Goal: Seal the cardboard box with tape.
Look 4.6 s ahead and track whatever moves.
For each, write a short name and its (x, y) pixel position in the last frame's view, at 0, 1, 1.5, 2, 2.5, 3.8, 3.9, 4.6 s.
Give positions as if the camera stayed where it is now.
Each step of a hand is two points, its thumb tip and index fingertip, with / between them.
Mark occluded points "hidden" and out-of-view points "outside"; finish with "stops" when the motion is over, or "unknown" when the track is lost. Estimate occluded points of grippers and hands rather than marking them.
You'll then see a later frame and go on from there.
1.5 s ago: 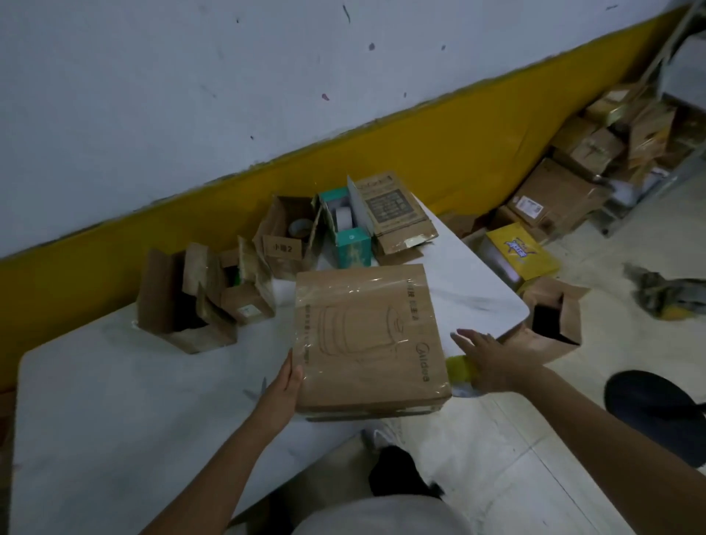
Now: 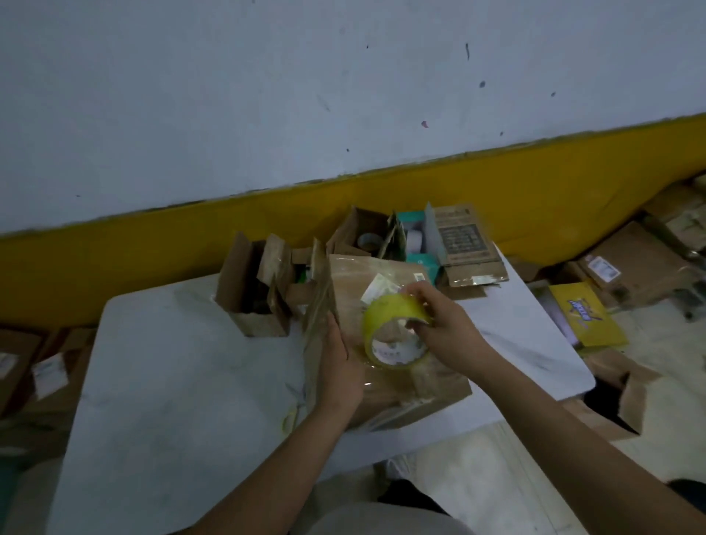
large Midea cardboard box with label: (381, 342) (365, 336) (362, 334) (358, 344) stops
yellow tape roll: (395, 330) (449, 352) (458, 346) (458, 346) (458, 346) (458, 346) (452, 347) (456, 353)
yellow-handled scissors: (292, 411) (292, 411) (292, 411) (292, 411) (292, 411) (489, 336) (481, 345) (478, 400)
left hand: (353, 328)/(332, 304) (314, 333)/(296, 312) (323, 330)/(299, 311) (265, 426)/(245, 419) (298, 411)/(280, 413) (452, 341)/(449, 319) (454, 346)/(451, 337) (439, 350)/(452, 352)
right hand: (407, 322)/(399, 293) (468, 354)/(431, 321) (392, 328)/(398, 285) (321, 355)/(317, 330) (323, 463)/(311, 465) (489, 322)/(484, 334) (486, 325)/(477, 341) (479, 366)/(472, 406)

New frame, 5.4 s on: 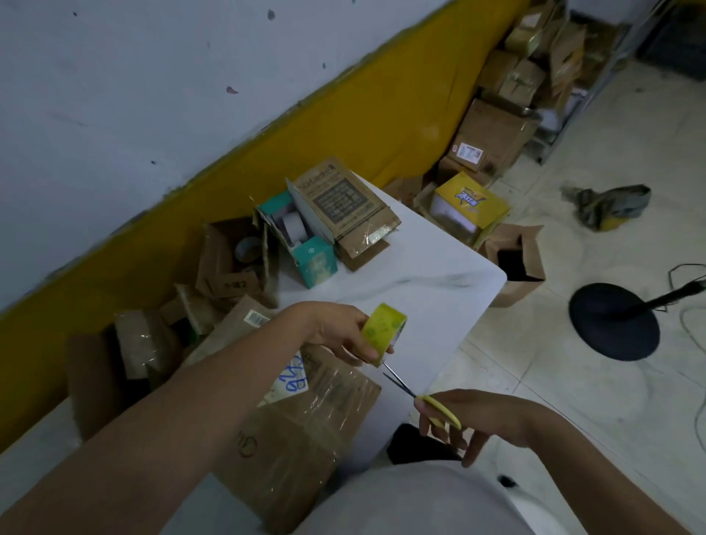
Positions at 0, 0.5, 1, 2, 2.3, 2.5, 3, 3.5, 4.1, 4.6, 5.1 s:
yellow tape roll: (383, 333) (380, 329) (381, 328) (346, 273) (303, 274) (226, 373) outside outside outside outside outside
yellow-handled scissors: (421, 398) (396, 386) (387, 377) (402, 322) (410, 327) stops
left hand: (374, 356)/(389, 350) (381, 342)/(391, 337) (379, 346)/(386, 337) (354, 299)/(357, 278) (301, 306)/(299, 288) (215, 389)/(195, 334) outside outside outside outside/(255, 529) (217, 533)/(224, 516)
right hand: (411, 395)/(423, 434) (385, 383)/(404, 414) (377, 373)/(394, 402) (405, 309)/(409, 319) (297, 228)/(293, 260) (234, 344)/(212, 348) outside outside outside outside (337, 523)/(333, 523)

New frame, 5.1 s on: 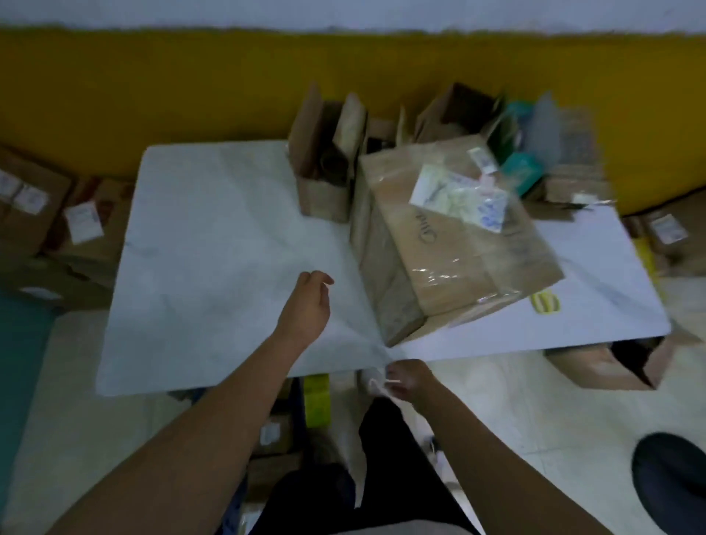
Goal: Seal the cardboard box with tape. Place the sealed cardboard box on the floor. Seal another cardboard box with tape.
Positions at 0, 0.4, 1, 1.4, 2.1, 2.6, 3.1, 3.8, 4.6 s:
large Midea cardboard box with label: (447, 237) (447, 237) (445, 243) (438, 244) (229, 232) (150, 130) (138, 140) (147, 149) (147, 149)
narrow brown cardboard box with open flaps: (325, 157) (325, 157) (325, 157) (325, 157) (325, 157) (325, 157) (325, 157) (325, 157) (307, 162)
left hand: (321, 288)/(329, 285) (501, 264)/(492, 231) (470, 226)/(432, 175) (452, 227)/(393, 204) (152, 206)/(113, 218) (67, 51)/(29, 64) (105, 89)/(77, 86) (352, 166)/(348, 144) (319, 187)/(313, 201)
right hand: (389, 369)/(385, 367) (591, 251)/(589, 236) (495, 227)/(506, 212) (491, 238)/(489, 210) (224, 215)/(243, 194) (148, 78)/(173, 80) (168, 87)/(184, 104) (420, 164)/(415, 158) (357, 218)/(343, 211)

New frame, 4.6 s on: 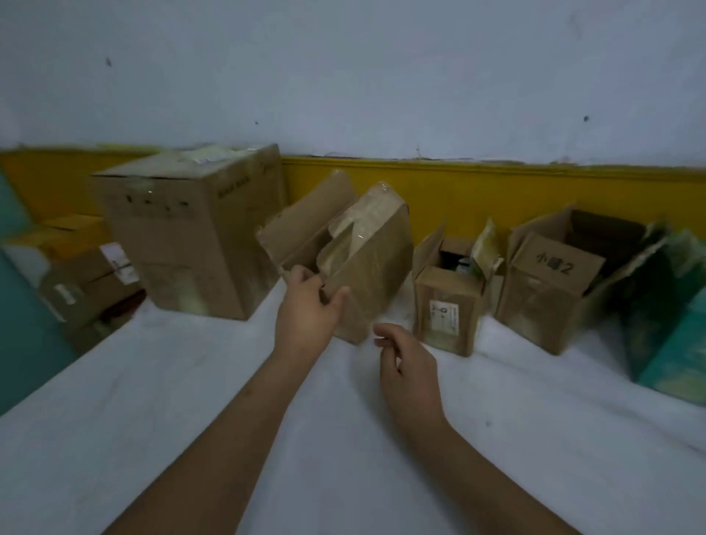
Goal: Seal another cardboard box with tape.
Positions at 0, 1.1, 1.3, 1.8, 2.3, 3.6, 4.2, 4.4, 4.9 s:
narrow brown cardboard box with open flaps: (344, 259) (496, 519) (505, 531) outside outside outside outside (504, 534) outside
left hand: (346, 285)/(331, 300) (417, 514)/(408, 479) (450, 497)/(440, 431) (404, 490)/(397, 429) outside outside (478, 473)/(461, 440) (459, 451)/(466, 481) outside/(493, 524)
right hand: (391, 343)/(373, 327) outside (529, 511)/(539, 366) (496, 499)/(469, 415) outside outside (627, 521)/(515, 505) (577, 500)/(472, 486) (542, 476)/(465, 460)

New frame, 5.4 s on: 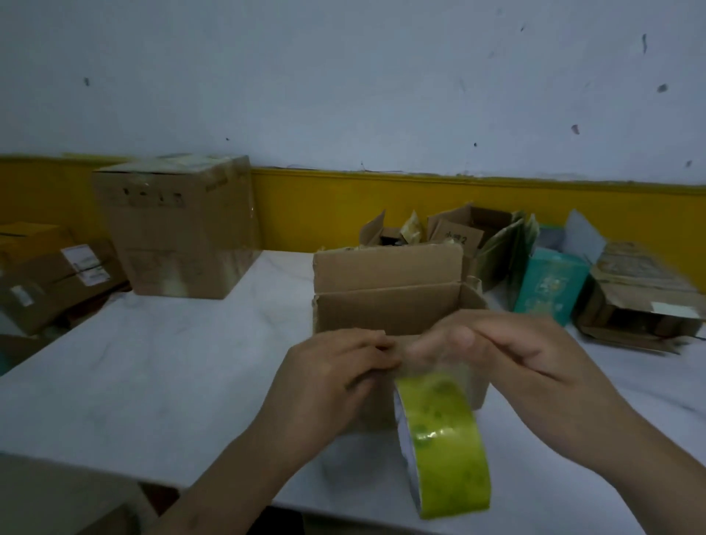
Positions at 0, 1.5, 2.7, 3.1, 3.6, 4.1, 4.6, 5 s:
yellow tape roll: (441, 445) (419, 422) (389, 410) (401, 449) (407, 454) (409, 398) (394, 403) (397, 397)
narrow brown cardboard box with open flaps: (397, 336) (399, 336) (408, 341) (406, 341) (409, 345) (413, 353) (413, 346) (407, 342)
left hand: (383, 371)/(397, 355) (387, 366)/(363, 311) (392, 341)/(352, 356) (392, 338)/(372, 345) (374, 378)/(401, 344) (379, 362)/(412, 346) (401, 293)/(362, 315) (399, 337)/(384, 330)
right hand: (448, 322)/(406, 340) (357, 331)/(387, 356) (380, 389)/(383, 429) (402, 409)/(380, 470) (413, 420)/(386, 470) (419, 379)/(389, 395) (410, 349)/(376, 388) (399, 345)/(379, 373)

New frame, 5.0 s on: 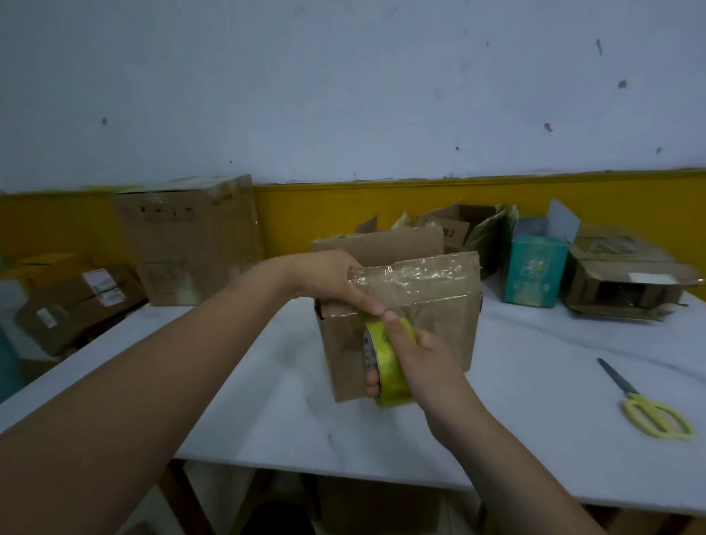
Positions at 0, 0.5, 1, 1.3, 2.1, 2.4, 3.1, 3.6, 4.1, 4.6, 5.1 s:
yellow tape roll: (390, 362) (373, 378) (383, 371) (391, 373) (384, 378) (381, 380) (285, 410) (186, 438) (190, 464) (218, 530) (254, 509)
yellow-handled scissors: (641, 402) (641, 402) (641, 402) (634, 395) (438, 335) (405, 323) (277, 368) (246, 383) (241, 387) (234, 391) (234, 391)
narrow brown cardboard box with open flaps: (397, 313) (397, 308) (388, 305) stops
left hand: (388, 307)/(375, 305) (388, 298)/(372, 295) (375, 301)/(330, 284) (393, 331)/(335, 334) (379, 333)/(380, 331) (384, 333)/(383, 336) (280, 363)/(288, 360) (185, 413)/(198, 384) (191, 442)/(206, 406) (232, 453)/(185, 422) (246, 420)/(184, 396)
right hand: (386, 310)/(372, 339) (369, 329)/(367, 362) (565, 364)/(571, 363) (637, 398)/(660, 408) (436, 347)/(446, 355) (403, 340)/(419, 343) (295, 376)/(306, 370) (250, 364)/(274, 366) (181, 393)/(191, 395) (219, 413)/(235, 422) (238, 415)/(278, 376)

